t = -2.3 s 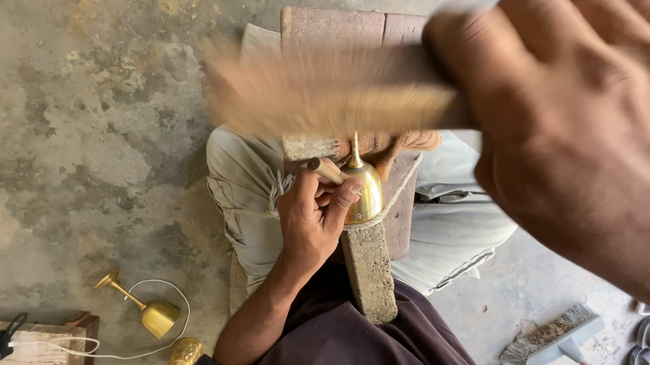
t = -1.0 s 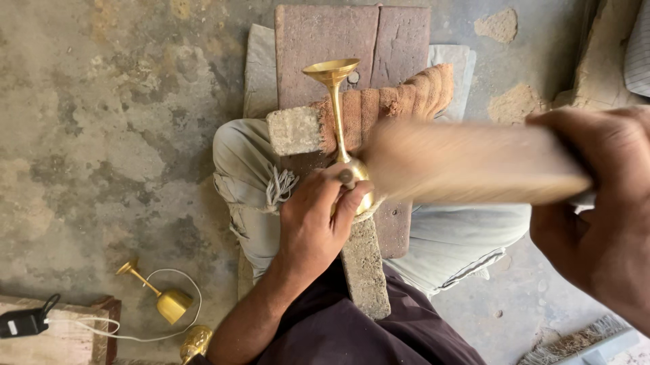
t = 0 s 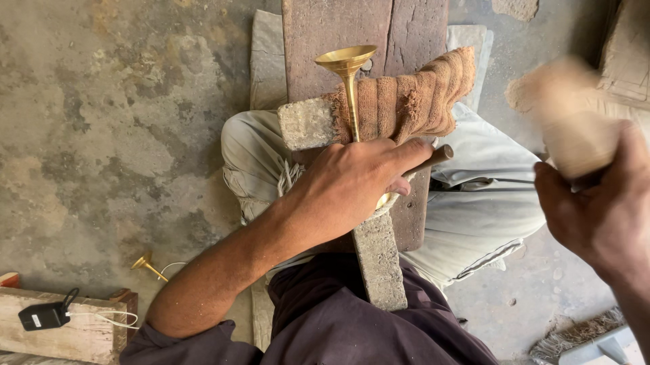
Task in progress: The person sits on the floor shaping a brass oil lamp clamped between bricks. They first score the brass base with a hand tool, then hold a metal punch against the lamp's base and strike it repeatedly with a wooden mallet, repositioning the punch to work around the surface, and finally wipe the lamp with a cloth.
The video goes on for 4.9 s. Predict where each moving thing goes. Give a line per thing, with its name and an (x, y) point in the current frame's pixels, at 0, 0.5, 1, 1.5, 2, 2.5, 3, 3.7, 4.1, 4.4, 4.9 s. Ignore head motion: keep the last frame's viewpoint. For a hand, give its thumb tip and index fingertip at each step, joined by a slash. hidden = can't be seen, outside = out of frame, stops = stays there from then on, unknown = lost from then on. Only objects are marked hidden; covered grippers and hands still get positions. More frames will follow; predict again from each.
wooden mallet stick: (571, 122) (607, 106) (590, 92) (474, 161) (426, 118) (262, 99) (348, 85) (487, 70) (523, 140) (596, 91) (552, 70)
metal punch: (431, 159) (402, 166) (396, 172) (351, 170) (309, 168) (314, 171) (333, 177) (358, 180) (371, 154) (417, 160) (389, 161)
left hand: (400, 174)/(425, 147) (393, 192)/(395, 158) (390, 198)/(387, 166) (382, 203)/(378, 172) (336, 181)/(325, 172) (340, 184)/(333, 178) (355, 193)/(345, 183) (374, 199)/(361, 173) (383, 181)/(372, 150) (405, 185)/(413, 151) (397, 187)/(384, 160)
right hand: (539, 167)/(570, 125) (540, 160)/(555, 134) (568, 152)/(551, 112) (570, 168)/(542, 116) (529, 118)/(482, 60) (362, 70)/(327, 36) (428, 90)/(404, 57) (542, 122)/(508, 71) (605, 165)/(598, 113) (567, 159)/(576, 133) (545, 126)/(542, 81)

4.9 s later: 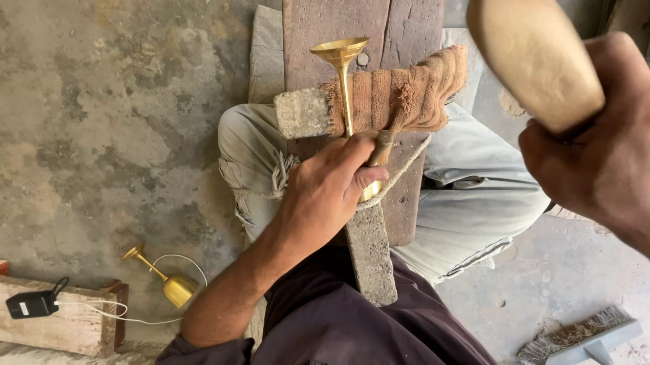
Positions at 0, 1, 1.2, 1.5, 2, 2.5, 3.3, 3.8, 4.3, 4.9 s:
wooden mallet stick: (538, 63) (396, 185) (388, 179) (468, 112) (492, 167) (541, 104) (555, 91) (493, 170) (501, 197) (434, 167)
metal punch: (381, 150) (383, 154) (384, 155) (384, 157) (427, 163) (383, 147) (343, 169) (421, 171) (404, 195) (255, 187)
left hand: (387, 175)/(376, 148) (360, 200)/(345, 184) (355, 195)/(347, 183) (390, 175)/(376, 148) (403, 173)/(413, 161) (389, 170)/(379, 131) (370, 186)/(351, 167) (388, 165)/(418, 159) (380, 193)/(402, 183) (282, 195)/(266, 177)
right hand: (531, 118)/(528, 73) (504, 176)/(492, 115) (507, 157)/(487, 109) (553, 126)/(548, 88) (516, 189)/(523, 165) (536, 138)/(569, 101) (506, 138)/(551, 63) (525, 182)/(533, 160) (510, 200)/(527, 187) (422, 324)/(422, 328)

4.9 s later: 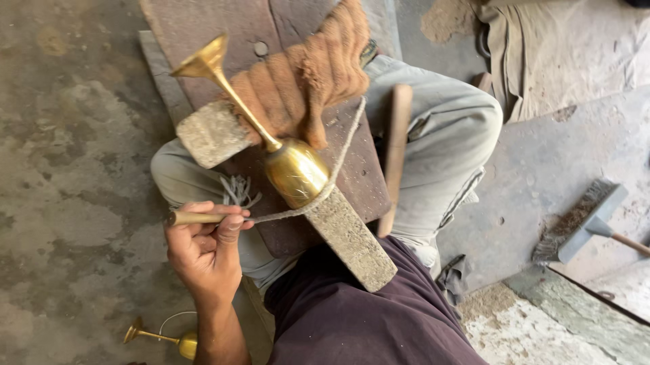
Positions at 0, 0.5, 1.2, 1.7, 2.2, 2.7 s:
metal punch: (203, 218) (231, 216) (229, 230) (236, 226) (238, 225) (244, 212)
small dark grey cloth: (452, 279) (465, 274) hidden hidden hidden (459, 270)
left hand: (236, 213)/(210, 203) (263, 216)/(240, 205) (258, 228)/(240, 218) (262, 224)/(246, 214) (265, 225)/(248, 214) (269, 215)/(253, 204)
right hand: (435, 271)/(438, 275) (443, 269)/(450, 270) (495, 364)/outside unknown

